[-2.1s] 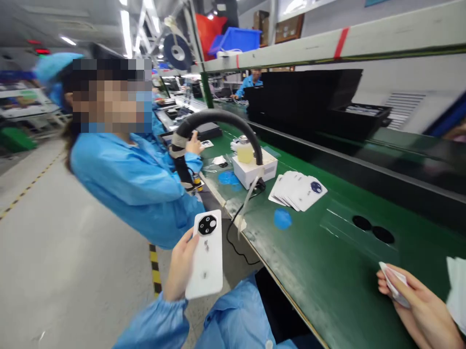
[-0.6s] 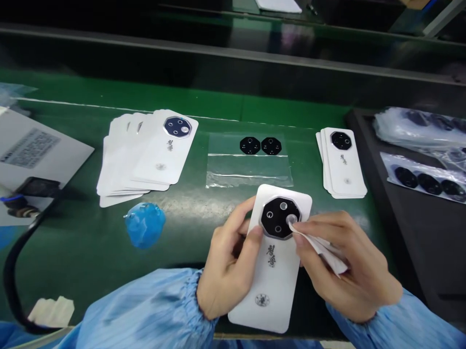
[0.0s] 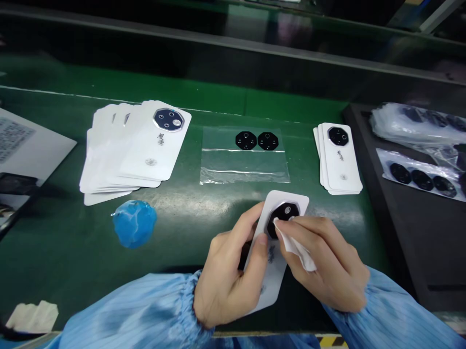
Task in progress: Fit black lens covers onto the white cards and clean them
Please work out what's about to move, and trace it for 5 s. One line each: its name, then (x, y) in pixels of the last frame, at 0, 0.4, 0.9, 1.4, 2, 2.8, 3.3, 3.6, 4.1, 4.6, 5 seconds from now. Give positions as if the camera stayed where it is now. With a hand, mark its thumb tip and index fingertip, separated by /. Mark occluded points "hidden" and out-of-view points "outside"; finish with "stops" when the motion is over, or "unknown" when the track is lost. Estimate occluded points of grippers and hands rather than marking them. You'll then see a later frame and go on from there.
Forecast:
white card with camera ring: (272, 254) (269, 255) (270, 264) (267, 262) (265, 255) (265, 259) (268, 270) (269, 270) (275, 272) (273, 273) (277, 275)
white wiping cloth: (297, 246) (292, 246) (339, 245) (333, 247) (290, 251) (298, 256) (343, 257) (342, 258) (310, 261) (296, 257) (341, 256)
left hand: (262, 237)/(274, 201) (260, 240)/(269, 202) (257, 224)/(267, 195) (255, 224)/(266, 193) (255, 227)/(266, 194) (254, 230)/(264, 193) (255, 225)/(266, 194) (256, 225)/(263, 194) (266, 241)/(280, 204) (264, 246)/(280, 206) (263, 239)/(278, 204)
right hand: (287, 235)/(278, 225) (289, 236)/(274, 227) (307, 232)/(306, 224) (306, 229)/(299, 227) (295, 245)/(277, 232) (291, 244)/(275, 236) (311, 236)/(302, 239) (309, 239)/(301, 241) (297, 241)/(287, 235) (293, 245)/(277, 235) (310, 239)/(301, 235)

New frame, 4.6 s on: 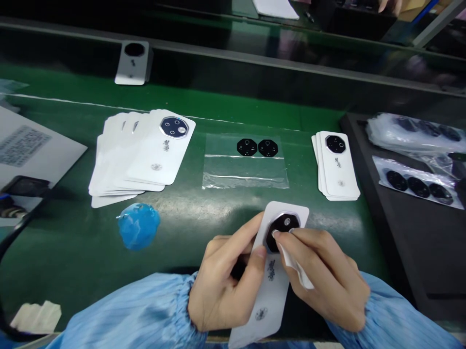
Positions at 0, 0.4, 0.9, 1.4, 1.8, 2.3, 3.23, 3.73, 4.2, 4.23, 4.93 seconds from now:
white card with camera ring: (270, 274) (275, 276) (279, 281) (279, 281) (277, 277) (277, 283) (280, 290) (278, 283) (279, 284) (279, 284) (279, 293)
white wiping cloth: (293, 261) (334, 259) (362, 268) (356, 263) (301, 260) (297, 262) (355, 268) (302, 256) (311, 258) (311, 258) (357, 269)
left hand: (262, 248)/(277, 210) (261, 242)/(275, 209) (265, 240)/(279, 209) (267, 242)/(282, 211) (272, 249)/(290, 215) (268, 251)/(286, 213) (267, 245)/(289, 218) (270, 252)/(293, 218) (268, 252)/(293, 217) (268, 251)/(294, 217) (268, 244)/(291, 227)
right hand: (291, 249)/(275, 239) (306, 242)/(297, 238) (329, 245)/(324, 247) (321, 242)/(315, 239) (299, 248)/(281, 237) (309, 254)/(281, 239) (321, 244)/(313, 242) (311, 266)/(282, 243) (304, 259)/(279, 246) (304, 259)/(279, 246) (324, 244)/(317, 245)

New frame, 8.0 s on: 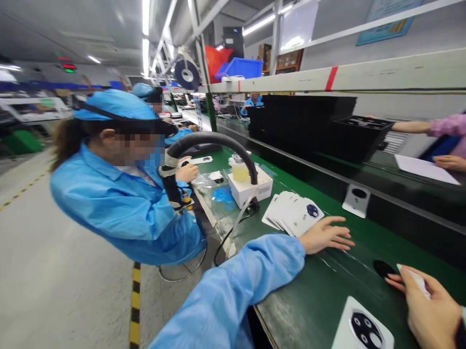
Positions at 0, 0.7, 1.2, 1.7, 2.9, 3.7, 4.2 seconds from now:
black octagonal lens cover: hidden (366, 284) (373, 330) stops
left hand: (351, 233)/(349, 224) (374, 307)/(378, 288) (366, 342)/(387, 326) (364, 338)/(386, 327) (360, 336)/(385, 317) (360, 335)/(382, 310) (359, 332)/(385, 314)

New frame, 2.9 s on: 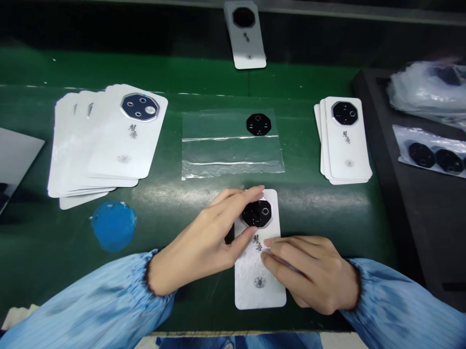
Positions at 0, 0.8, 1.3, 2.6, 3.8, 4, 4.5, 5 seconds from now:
white card with camera ring: (258, 248) (258, 248) (258, 248) (258, 248) (253, 245) (250, 234) (248, 243) (244, 253)
white wiping cloth: (267, 246) (267, 246) (266, 245) (267, 244) (297, 216) (309, 220) (306, 249) (309, 254)
black octagonal lens cover: (256, 212) (258, 211) (259, 210) (259, 211) (253, 210) (246, 204) (240, 205) (239, 209)
left hand: (252, 226)/(266, 188) (252, 225)/(262, 181) (252, 220)/(266, 181) (249, 219)/(269, 180) (253, 232)/(258, 185) (246, 223)/(245, 171) (251, 219)/(240, 182) (240, 205)/(238, 185)
right hand: (282, 268)/(264, 261) (282, 269)/(265, 262) (282, 267)/(263, 262) (282, 269)/(263, 263) (283, 215)/(274, 213) (298, 218)/(291, 219) (292, 247)/(285, 254) (295, 247)/(290, 259)

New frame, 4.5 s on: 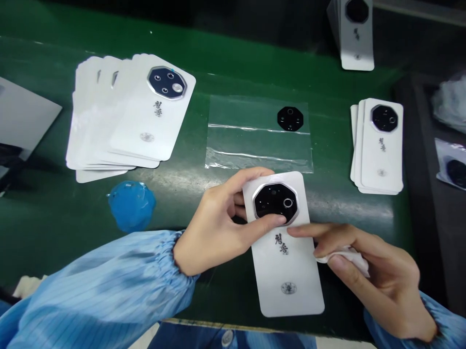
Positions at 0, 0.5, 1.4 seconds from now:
white card with camera ring: (283, 244) (285, 256) (281, 264)
white wiping cloth: (348, 260) (356, 266) (357, 281)
black octagonal lens cover: (275, 204) (276, 208) (275, 215)
left hand: (287, 220)/(276, 179) (279, 204)/(276, 182) (271, 199)/(282, 179)
right hand: (328, 254)/(322, 262) (337, 257)/(331, 268) (332, 269)/(329, 280)

